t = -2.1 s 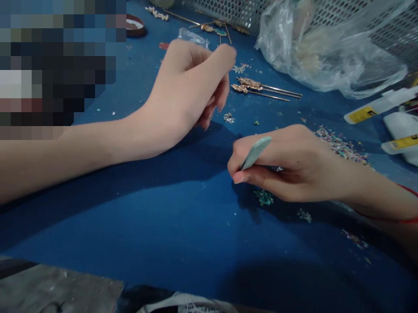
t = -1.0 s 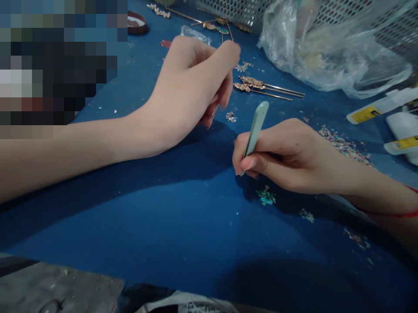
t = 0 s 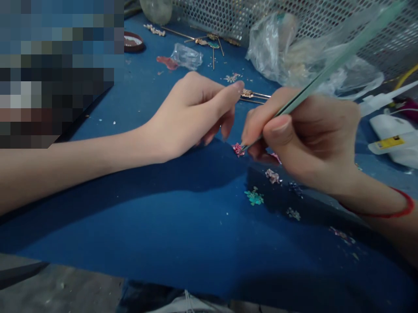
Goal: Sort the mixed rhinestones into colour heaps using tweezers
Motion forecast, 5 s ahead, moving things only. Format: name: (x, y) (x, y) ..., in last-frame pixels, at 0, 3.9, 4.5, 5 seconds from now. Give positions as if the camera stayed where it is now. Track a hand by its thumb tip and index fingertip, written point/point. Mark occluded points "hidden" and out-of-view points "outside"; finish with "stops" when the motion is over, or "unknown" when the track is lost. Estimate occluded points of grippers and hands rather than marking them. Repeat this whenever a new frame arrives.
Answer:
mint green tweezers: (317, 81) hidden (359, 78) (349, 79)
left hand: (247, 81)/(227, 138) (236, 81)/(223, 129) (262, 123)/(258, 157) (255, 110)/(260, 138)

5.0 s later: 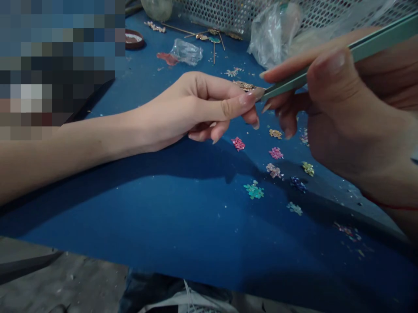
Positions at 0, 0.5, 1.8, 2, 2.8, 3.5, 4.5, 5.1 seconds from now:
mint green tweezers: (346, 56) (309, 164) hidden hidden (268, 137) (342, 67) (259, 166) (248, 169)
left hand: (252, 99)/(256, 127) (239, 76)/(224, 108) (205, 61)/(211, 68) (199, 52)/(213, 79) (214, 75)/(220, 76) (250, 124)/(249, 131) (247, 94)/(243, 103) (239, 70)/(235, 99)
right hand: (314, 56)/(268, 80) (249, 196)/(263, 204) unknown

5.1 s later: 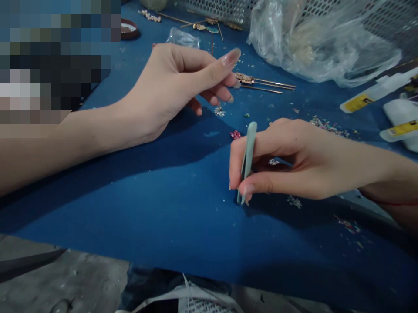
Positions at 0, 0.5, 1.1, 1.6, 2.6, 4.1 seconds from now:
mint green tweezers: (248, 162) (242, 172) (245, 166) (242, 180) (275, 187) (311, 190)
left hand: (238, 57)/(233, 90) (238, 70)/(233, 82) stops
right hand: (233, 190)/(235, 193) (231, 204)/(244, 212) (232, 202)/(243, 210) (231, 211)/(248, 218) (240, 207)/(251, 215) (255, 209)/(253, 214)

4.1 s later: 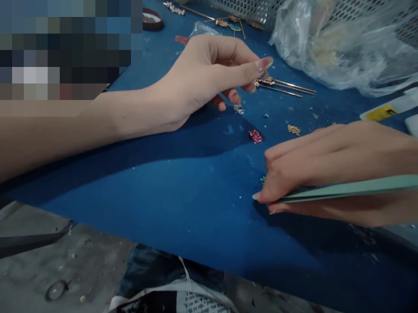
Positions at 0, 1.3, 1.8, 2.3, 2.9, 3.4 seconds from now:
mint green tweezers: (343, 190) (333, 196) (320, 173) (336, 170) hidden hidden
left hand: (271, 63)/(258, 84) (274, 66)/(257, 85) (278, 63)/(258, 90) (274, 64)/(257, 91) (323, 49)/(291, 129) (316, 101)/(287, 127)
right hand: (276, 206)/(273, 211) (259, 204)/(268, 222) (258, 203)/(269, 221) (260, 207)/(276, 222) (313, 93)/(310, 104) (320, 84)/(287, 105)

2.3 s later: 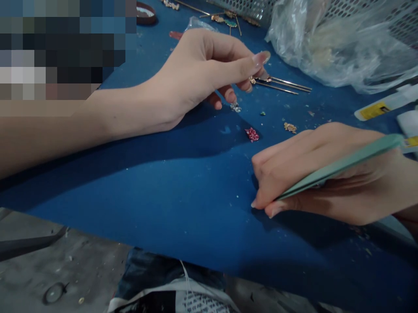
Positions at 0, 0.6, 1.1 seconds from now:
left hand: (271, 60)/(254, 88) (320, 45)/(288, 128) (313, 99)/(284, 126)
right hand: (257, 207)/(273, 222) (311, 91)/(308, 102) (319, 81)/(284, 103)

